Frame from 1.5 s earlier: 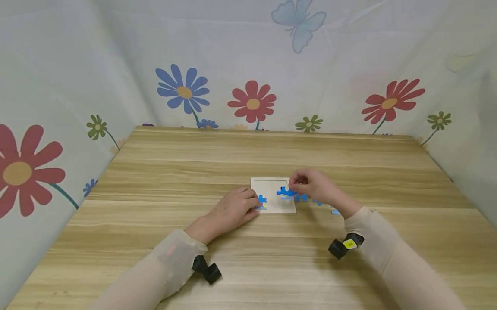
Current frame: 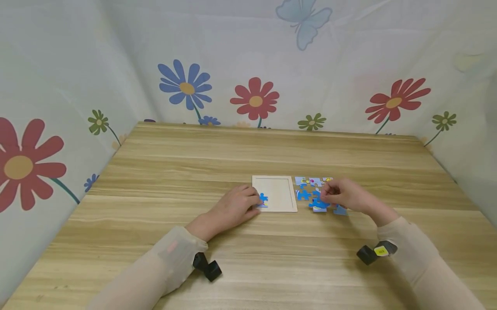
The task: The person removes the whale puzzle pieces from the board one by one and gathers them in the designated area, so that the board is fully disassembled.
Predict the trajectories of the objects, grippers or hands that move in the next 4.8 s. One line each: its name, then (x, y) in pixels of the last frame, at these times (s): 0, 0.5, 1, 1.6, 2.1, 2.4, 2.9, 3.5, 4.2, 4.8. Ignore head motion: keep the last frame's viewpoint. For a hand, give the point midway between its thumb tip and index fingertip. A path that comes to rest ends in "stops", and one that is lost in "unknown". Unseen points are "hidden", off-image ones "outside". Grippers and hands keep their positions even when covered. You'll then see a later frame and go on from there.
right hand: (316, 198) (319, 200) (319, 203) (318, 202) (309, 194) (303, 191) (288, 188) (271, 191) (259, 195) (259, 195)

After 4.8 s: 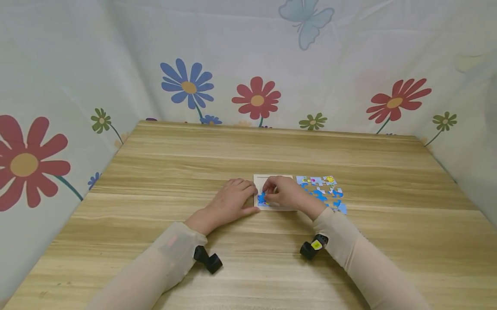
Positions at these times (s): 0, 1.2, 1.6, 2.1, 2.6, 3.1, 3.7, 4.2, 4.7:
blue whale puzzle corner piece: (262, 199) (267, 194) (275, 191) (288, 191) (297, 197) (303, 200) (306, 204) stops
right hand: (260, 193) (265, 187) (273, 184) (285, 183) (293, 189) (299, 193) (303, 197) stops

